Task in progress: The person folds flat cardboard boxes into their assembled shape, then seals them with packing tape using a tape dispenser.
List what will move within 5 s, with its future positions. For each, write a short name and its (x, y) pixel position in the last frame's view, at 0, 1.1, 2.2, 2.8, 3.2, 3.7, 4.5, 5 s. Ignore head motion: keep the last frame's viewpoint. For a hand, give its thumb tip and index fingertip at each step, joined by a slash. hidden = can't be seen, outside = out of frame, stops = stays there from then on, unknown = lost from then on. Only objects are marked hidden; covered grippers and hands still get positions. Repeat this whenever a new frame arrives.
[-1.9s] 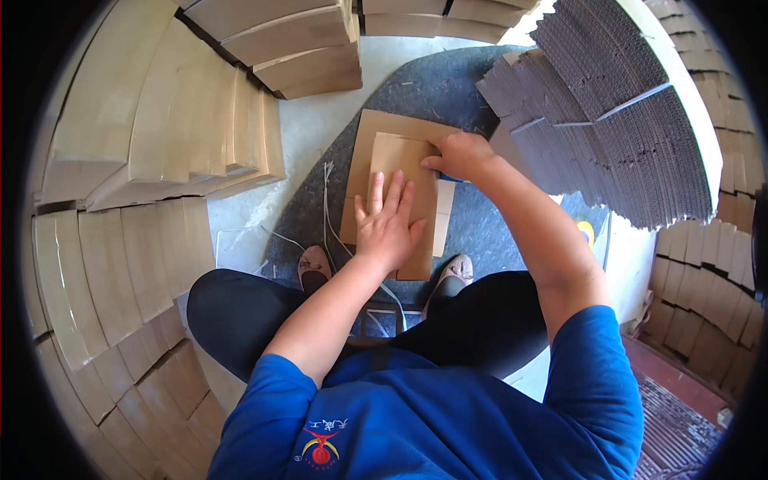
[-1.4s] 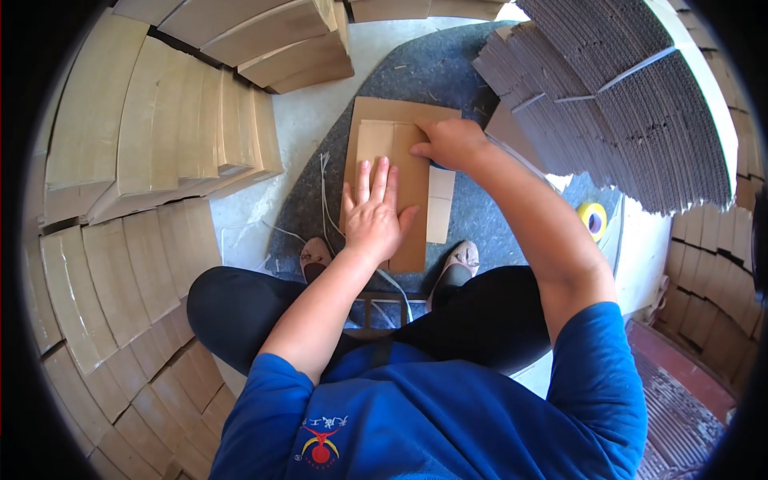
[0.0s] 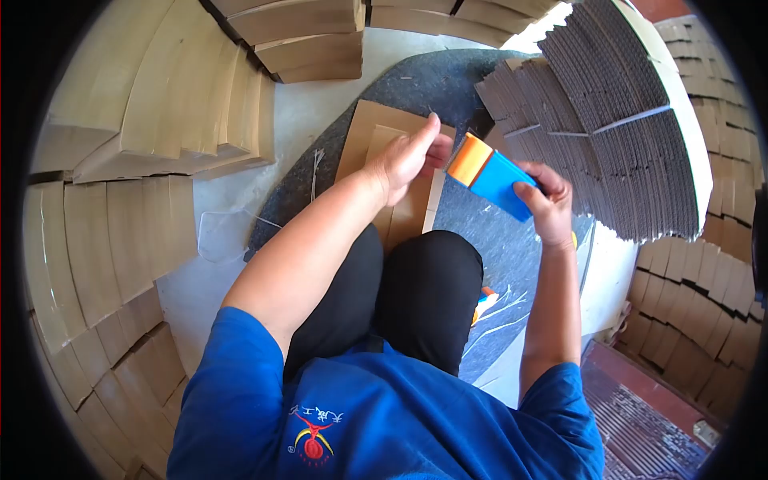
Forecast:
blue and orange tape dispenser: (494, 178) (477, 175) (479, 176) (484, 177) (475, 192) (494, 183) (453, 292) (470, 272)
left hand: (434, 120)/(453, 144) (340, 130)/(340, 134) (417, 134)/(408, 135) (409, 136)/(405, 134) (375, 107)/(384, 118) (382, 116)/(378, 118) (406, 250)/(413, 250) (343, 210)/(342, 216)
right hand: (516, 186)/(512, 170) (488, 166)/(492, 162) (486, 171)/(489, 169) (484, 171)/(490, 166) (439, 174)/(438, 161) (508, 184)/(513, 179) (468, 295)/(471, 273) (477, 269)/(484, 257)

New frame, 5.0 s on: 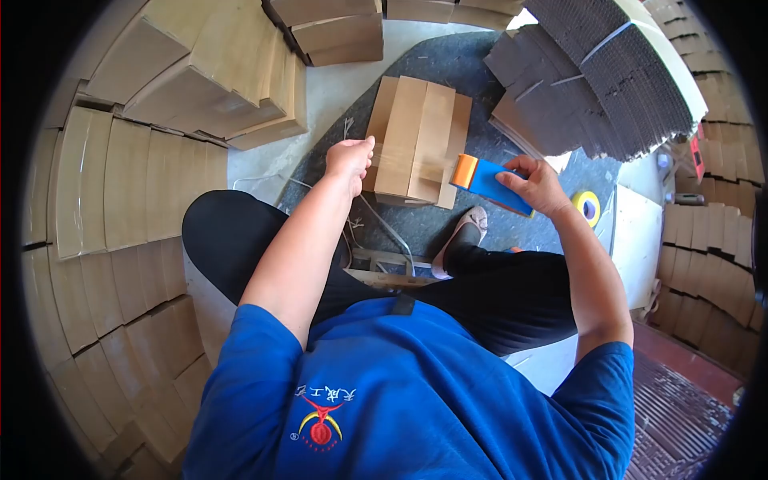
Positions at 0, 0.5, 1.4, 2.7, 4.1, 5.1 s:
blue and orange tape dispenser: (493, 184) (477, 189) (523, 191) (420, 240) (419, 237) (464, 233)
left hand: (374, 138)/(372, 145) (375, 157)/(375, 161) (438, 200)/(421, 149) (407, 118)/(411, 115) (408, 89)/(396, 71) (400, 104)/(385, 80)
right hand: (499, 176)/(505, 171) (483, 188)/(487, 178) (525, 183)/(527, 179) (411, 245)/(414, 235) (405, 240)/(412, 230) (453, 228)/(450, 212)

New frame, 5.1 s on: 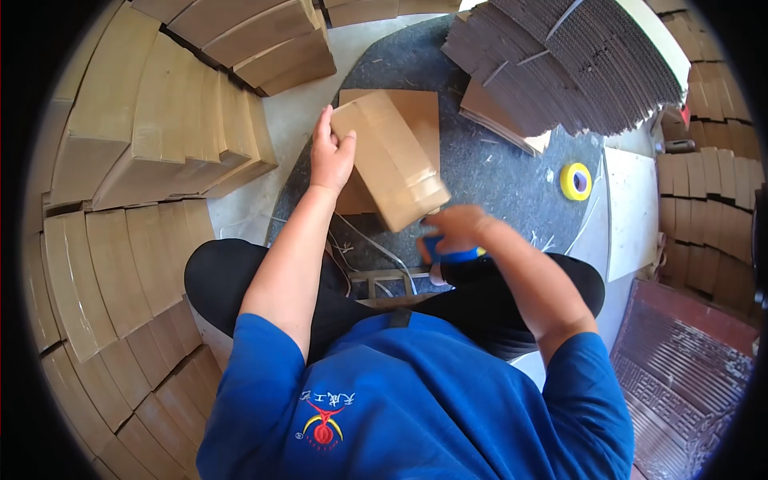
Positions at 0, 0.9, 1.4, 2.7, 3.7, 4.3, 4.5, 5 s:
small brown cardboard box: (389, 160) (374, 173) (386, 167) (354, 175) (365, 170) (382, 165) (387, 164) (399, 160)
blue and orange tape dispenser: (450, 250) (474, 164) (489, 228) (396, 165) (380, 164) (454, 148) (485, 151) (494, 158)
left hand: (356, 132)/(336, 107) (349, 209)/(336, 207) (322, 175)/(308, 172) (299, 163)/(304, 170) (315, 157)/(305, 157) (326, 153)/(315, 155) (326, 153)/(315, 154) (335, 154)/(313, 136)
right hand: (438, 247)/(432, 229) (464, 162)/(451, 148) (484, 222)/(474, 207) (392, 154)/(395, 147) (374, 156)/(386, 151) (454, 141)/(451, 131) (486, 143)/(483, 136) (493, 152)/(490, 145)

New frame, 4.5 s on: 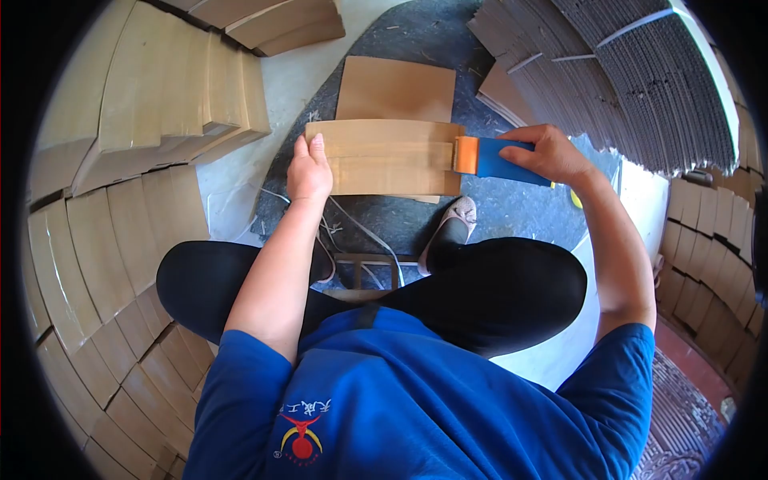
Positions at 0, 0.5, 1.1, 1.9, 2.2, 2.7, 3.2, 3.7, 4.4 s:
small brown cardboard box: (384, 157) (399, 157) (406, 157) (418, 154) (425, 159) (447, 152) (417, 156) (389, 162) (384, 160)
blue and orange tape dispenser: (500, 160) (509, 165) (514, 173) (524, 177) (510, 179) (491, 198) (508, 184) (485, 203) (502, 177)
left hand: (317, 134)/(306, 132) (327, 137)/(304, 114) (470, 192)/(472, 135) (464, 159)/(467, 139) (460, 150)/(467, 137) (446, 137)/(463, 124) (441, 143)/(449, 144) (443, 148)/(445, 147) (278, 152)/(255, 148)
right hand: (503, 152)/(501, 140) (509, 159)/(507, 148) (516, 171)/(513, 157) (524, 172)/(526, 166) (485, 177)/(482, 168) (463, 194)/(464, 178) (461, 179)/(471, 160) (468, 208)/(475, 176) (484, 193)/(470, 146)

